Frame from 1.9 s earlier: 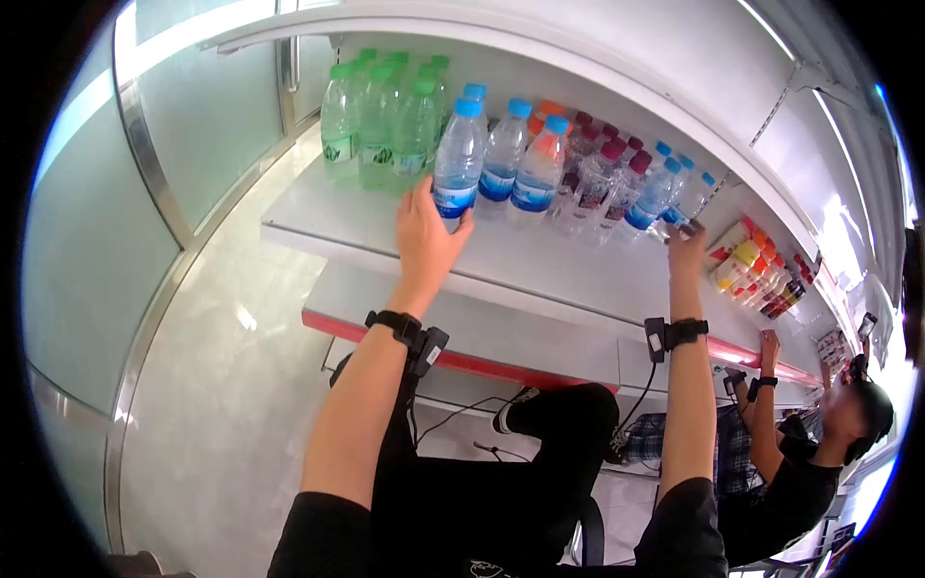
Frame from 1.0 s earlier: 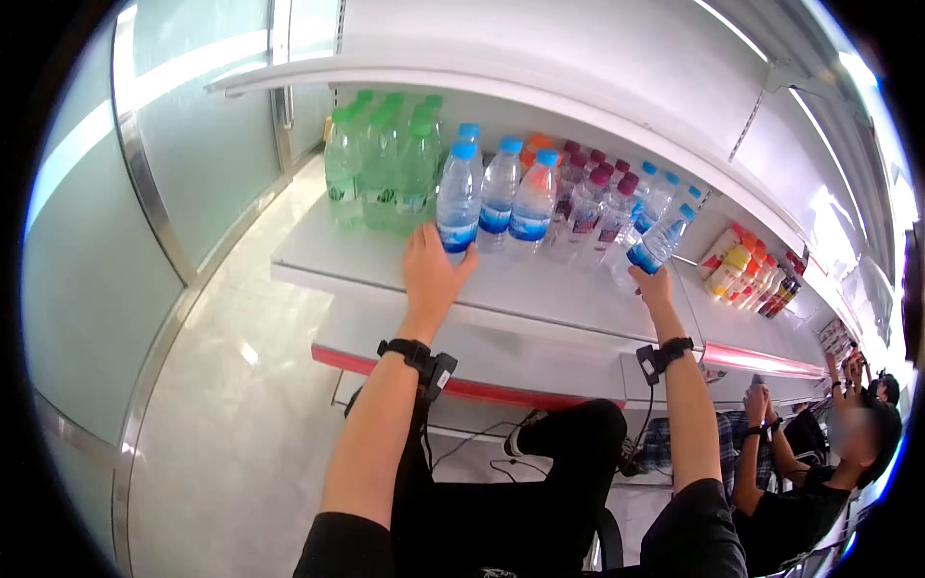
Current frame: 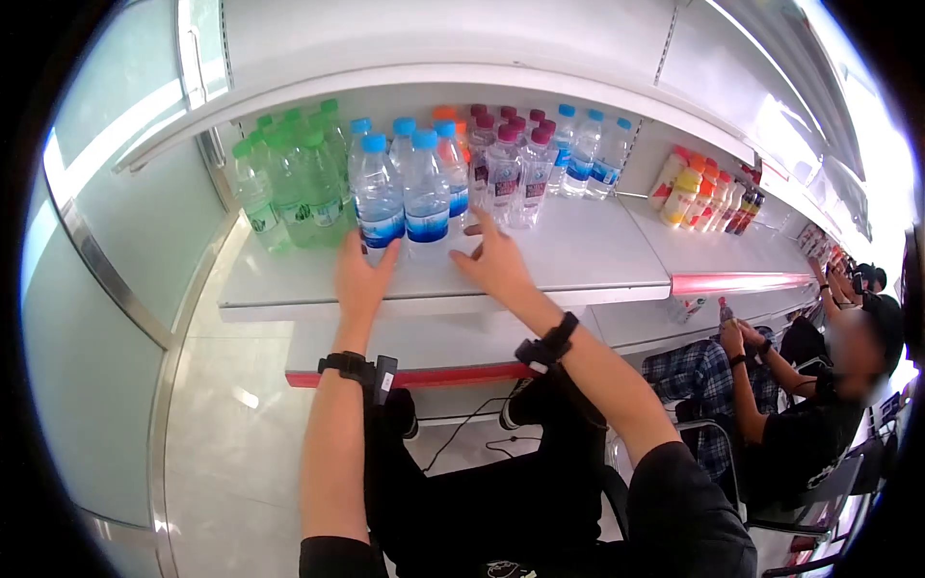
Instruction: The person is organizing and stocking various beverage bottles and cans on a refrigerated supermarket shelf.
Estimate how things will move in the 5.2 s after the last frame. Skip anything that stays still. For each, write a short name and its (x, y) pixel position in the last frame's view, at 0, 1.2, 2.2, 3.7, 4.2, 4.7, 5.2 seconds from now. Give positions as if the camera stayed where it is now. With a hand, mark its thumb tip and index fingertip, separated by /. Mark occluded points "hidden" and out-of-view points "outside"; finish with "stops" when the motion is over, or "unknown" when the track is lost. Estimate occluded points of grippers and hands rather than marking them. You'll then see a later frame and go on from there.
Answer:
blue-capped water bottle: (582, 152) (581, 187) (499, 182) (527, 179) (529, 180) (595, 186) (584, 146)
right hand: (464, 247)/(485, 208) (597, 179)/(617, 166) (493, 233)/(519, 208) (529, 233)/(554, 214) (522, 229)/(546, 208) (576, 225)/(594, 218) (571, 179)/(592, 175)

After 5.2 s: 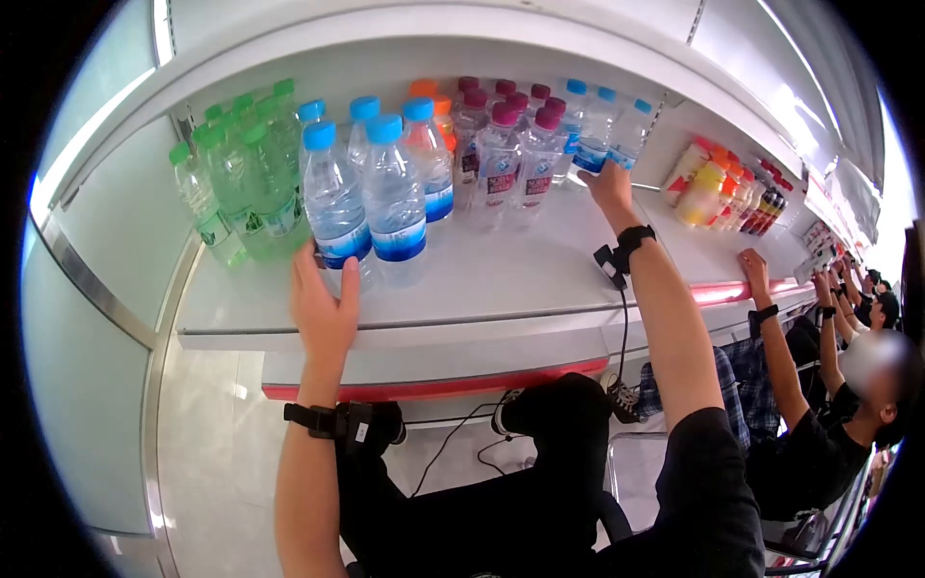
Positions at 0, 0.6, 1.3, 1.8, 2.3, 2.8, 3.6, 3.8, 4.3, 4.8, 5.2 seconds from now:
blue-capped water bottle: (334, 199) (329, 204) (330, 208) (332, 205) (333, 207) (397, 195) (625, 158) (610, 152) stops
blue-capped water bottle: (393, 195) (393, 195) (560, 202) (579, 146) stops
blue-capped water bottle: (428, 163) (428, 163) (428, 163) (428, 163) (428, 163) (428, 163) (428, 163) (428, 163) (428, 163) (479, 192) (667, 188)
left hand: (350, 257)/(316, 235) (350, 254)/(317, 235) (351, 252)/(321, 240) (351, 251)/(322, 241) (350, 253)/(320, 241) (372, 271)/(367, 257) (357, 263)/(345, 252) (358, 269)/(346, 256) stops
right hand: (576, 170)/(600, 164) (533, 193)/(553, 185) (534, 254)/(570, 220) (552, 187)/(582, 167) (559, 201)/(605, 168) (378, 263)/(426, 208) (600, 192)/(628, 182) (581, 191)/(617, 161) (486, 227)/(505, 190) (459, 231)/(507, 181) (650, 197)/(688, 185)

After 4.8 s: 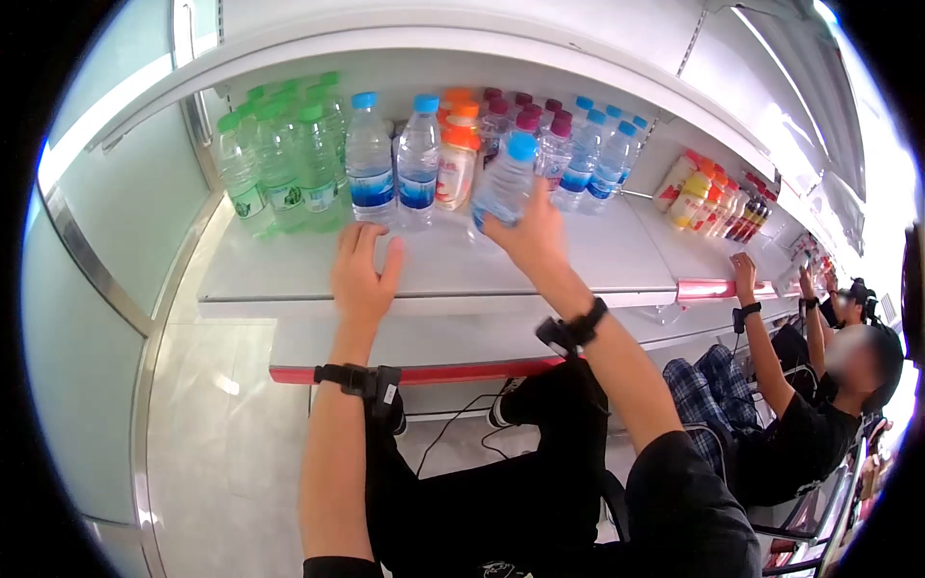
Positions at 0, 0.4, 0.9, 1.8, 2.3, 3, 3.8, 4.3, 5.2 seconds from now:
blue-capped water bottle: (504, 184) (658, 193) (631, 168) stops
blue-capped water bottle: (418, 159) (418, 159) (418, 159) (420, 153) (599, 196) (596, 174) stops
blue-capped water bottle: (369, 159) (369, 159) (369, 159) (369, 159) (369, 159) (369, 159) (369, 159) (404, 160) (634, 177)
left hand: (398, 238)/(384, 228) (401, 241)/(388, 226) (399, 243)/(388, 227) (400, 238)/(385, 227) (385, 229)/(375, 222) (386, 231)/(380, 226) (382, 231)/(376, 227) (368, 227)/(357, 216) (373, 234)/(365, 217)
right hand: (486, 215)/(527, 176) (643, 201)/(676, 191) (617, 188)/(639, 177) (409, 192)/(451, 162) (572, 225)/(605, 204) (577, 196)/(610, 179) (498, 231)/(520, 195) (386, 212)/(430, 175) (612, 205)/(635, 196)

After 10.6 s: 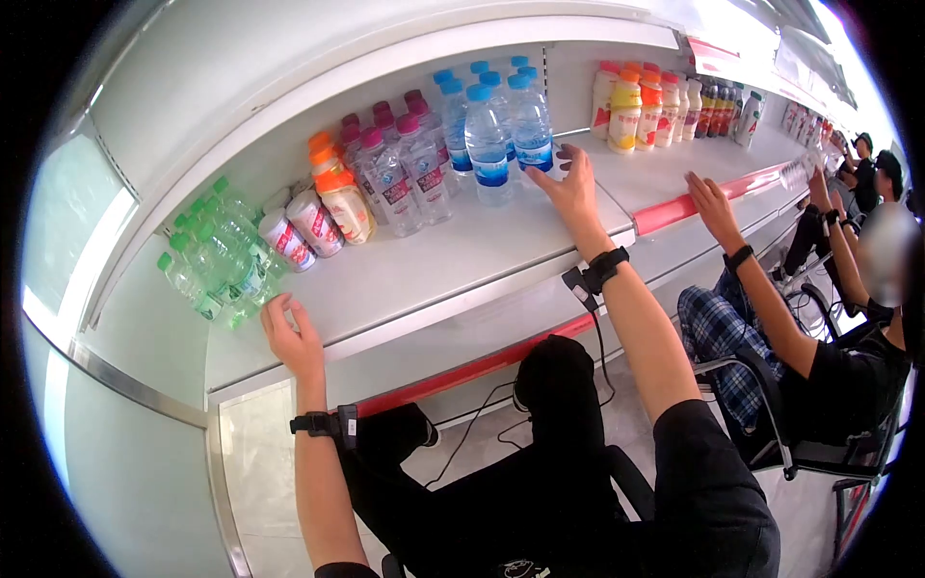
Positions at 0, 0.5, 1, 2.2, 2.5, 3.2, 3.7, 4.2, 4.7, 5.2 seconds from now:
purple-capped clear bottle: (387, 182) (387, 182) (385, 182) (370, 185) stops
left hand: (295, 299)/(291, 292) (386, 239)/(364, 222) (414, 211)/(379, 201) (399, 211)/(357, 204) (397, 211)/(357, 208) (394, 210)/(360, 212) (398, 212)/(364, 216) (394, 216)/(357, 213) (390, 215)/(357, 211) (384, 213)/(361, 213)
right hand: (530, 166)/(563, 143) (543, 157)/(569, 143) (547, 157)/(569, 144) (427, 213)/(450, 178) (426, 211)/(451, 179) (439, 204)/(463, 178) (438, 201)/(464, 179) (437, 200)/(461, 181) (444, 193)/(459, 180) (446, 189)/(458, 179)

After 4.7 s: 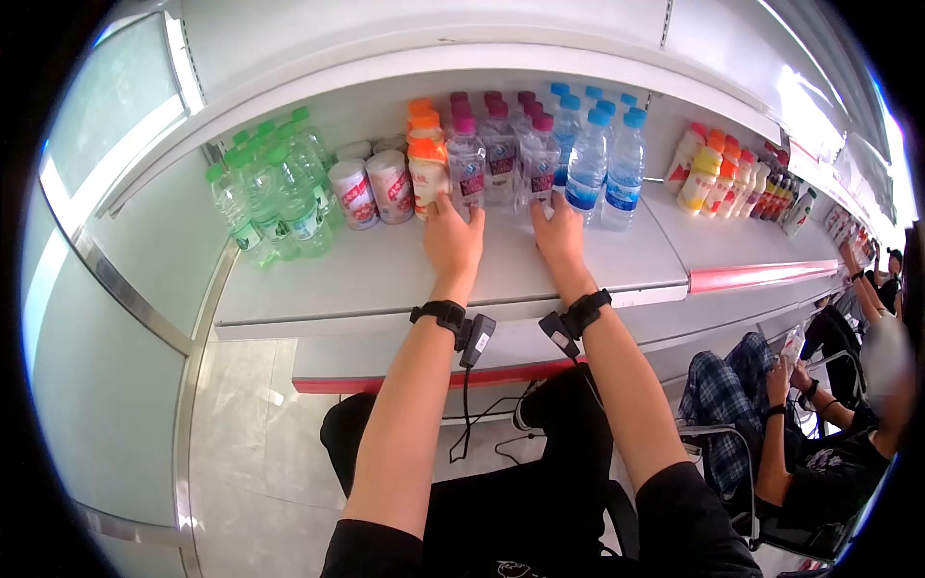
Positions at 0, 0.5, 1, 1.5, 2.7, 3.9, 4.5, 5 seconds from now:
left hand: (475, 203)/(441, 188) (471, 199)/(445, 191) (479, 202)/(473, 176) (474, 203)/(471, 192) (485, 192)/(475, 200) (493, 227)/(475, 203) stops
right hand: (533, 199)/(547, 192) (536, 196)/(547, 190) (541, 195)/(549, 168) (538, 203)/(542, 204) (543, 206)/(538, 199) stops

